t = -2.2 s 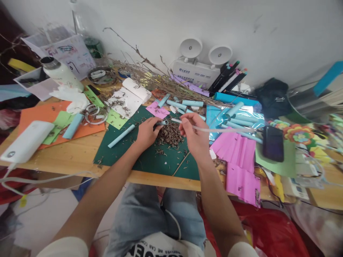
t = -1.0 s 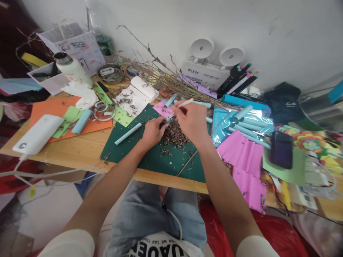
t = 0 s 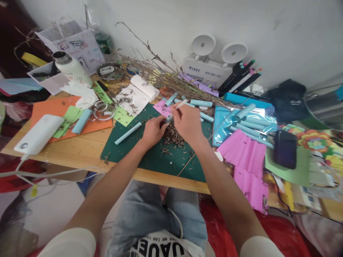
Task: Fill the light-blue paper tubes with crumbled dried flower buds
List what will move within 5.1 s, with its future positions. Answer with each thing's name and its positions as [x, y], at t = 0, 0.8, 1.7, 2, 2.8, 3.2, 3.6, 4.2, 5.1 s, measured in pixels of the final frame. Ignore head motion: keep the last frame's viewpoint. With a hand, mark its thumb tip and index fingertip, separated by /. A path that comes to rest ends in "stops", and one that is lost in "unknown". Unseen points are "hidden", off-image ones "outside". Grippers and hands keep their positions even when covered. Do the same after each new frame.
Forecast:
translucent white stick: [178, 106] [175, 102] [164, 96] [164, 100] [159, 102] [157, 101] [185, 86] [190, 141] [192, 151]
short light-blue paper tube: [168, 121] [167, 120] [161, 120] stops
left hand: [167, 125]/[167, 123] [166, 125]/[167, 122] [162, 123]/[163, 118] [159, 125]/[158, 122] [160, 126]/[157, 125] stops
right hand: [173, 107]/[171, 109] [170, 108]/[172, 114] [161, 103]/[162, 108] [158, 106]/[160, 112] [158, 107]/[161, 114] [158, 108]/[163, 116] [174, 97]/[175, 106] [187, 127]/[188, 131] [182, 123]/[182, 125]

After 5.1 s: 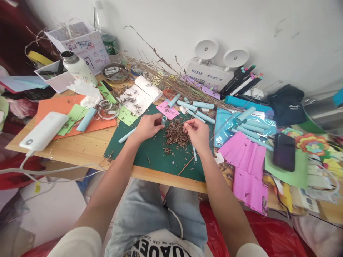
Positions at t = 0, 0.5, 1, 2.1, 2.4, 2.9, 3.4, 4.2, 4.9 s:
right hand: [186, 124]/[185, 125] [170, 117]/[168, 118] [168, 118]/[164, 119] [180, 133]/[179, 132] [183, 130]/[181, 129] [185, 124]/[180, 125] [173, 116]/[171, 118] [169, 120]/[164, 120] [173, 119]/[166, 114]

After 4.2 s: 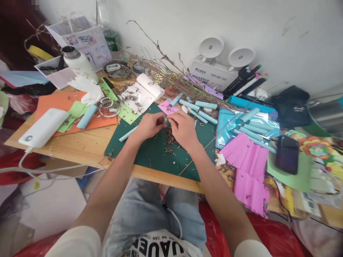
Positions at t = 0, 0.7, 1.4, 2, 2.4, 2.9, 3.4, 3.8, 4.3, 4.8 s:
right hand: [171, 119]/[166, 119] [176, 118]/[168, 113] [174, 122]/[167, 118] [174, 121]/[167, 119] [168, 122]/[165, 120] [174, 118]/[172, 117] [166, 116]/[166, 116] [167, 117]/[164, 116] [179, 121]/[175, 119] [178, 125]/[174, 126]

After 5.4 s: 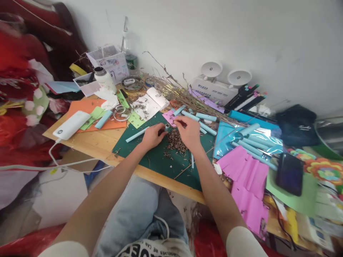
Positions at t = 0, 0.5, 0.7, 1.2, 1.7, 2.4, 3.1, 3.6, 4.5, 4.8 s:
translucent white stick: [192, 158] [192, 158] [192, 158] [192, 158] [210, 136] [186, 112] [182, 112] [178, 113] [176, 113] [171, 111]
right hand: [175, 122]/[172, 122] [168, 126]/[166, 128] [171, 125]/[167, 125] [190, 132]/[191, 136] [198, 144]/[199, 144] [176, 117]/[174, 120] [173, 119]/[171, 119] [171, 122]/[169, 123] stops

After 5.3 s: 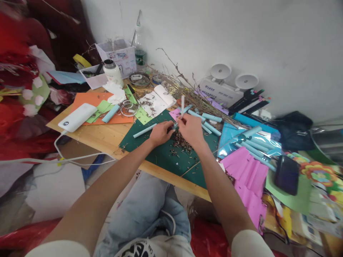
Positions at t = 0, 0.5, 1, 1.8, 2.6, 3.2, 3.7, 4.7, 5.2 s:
translucent white stick: [182, 111] [189, 110] [180, 111] [208, 141] [204, 147] [200, 151] stops
right hand: [178, 119]/[177, 122] [179, 118]/[178, 122] [177, 119]/[177, 123] [204, 138]/[208, 148] [181, 119]/[178, 120] [180, 122]/[178, 124] [179, 125]/[176, 126] [180, 126]/[176, 126] [181, 121]/[179, 120]

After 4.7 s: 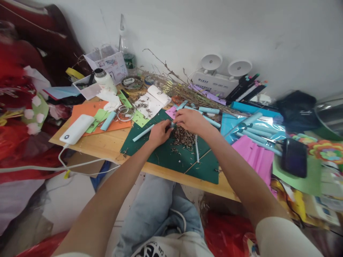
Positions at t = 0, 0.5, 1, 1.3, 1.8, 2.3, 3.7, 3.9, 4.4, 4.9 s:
right hand: [177, 124]/[173, 125] [178, 119]/[176, 119] [174, 118]/[173, 118] [176, 114]/[176, 116] [191, 135]/[189, 135] [194, 131]/[192, 133] [194, 132]/[192, 132] [192, 133]/[188, 134] stops

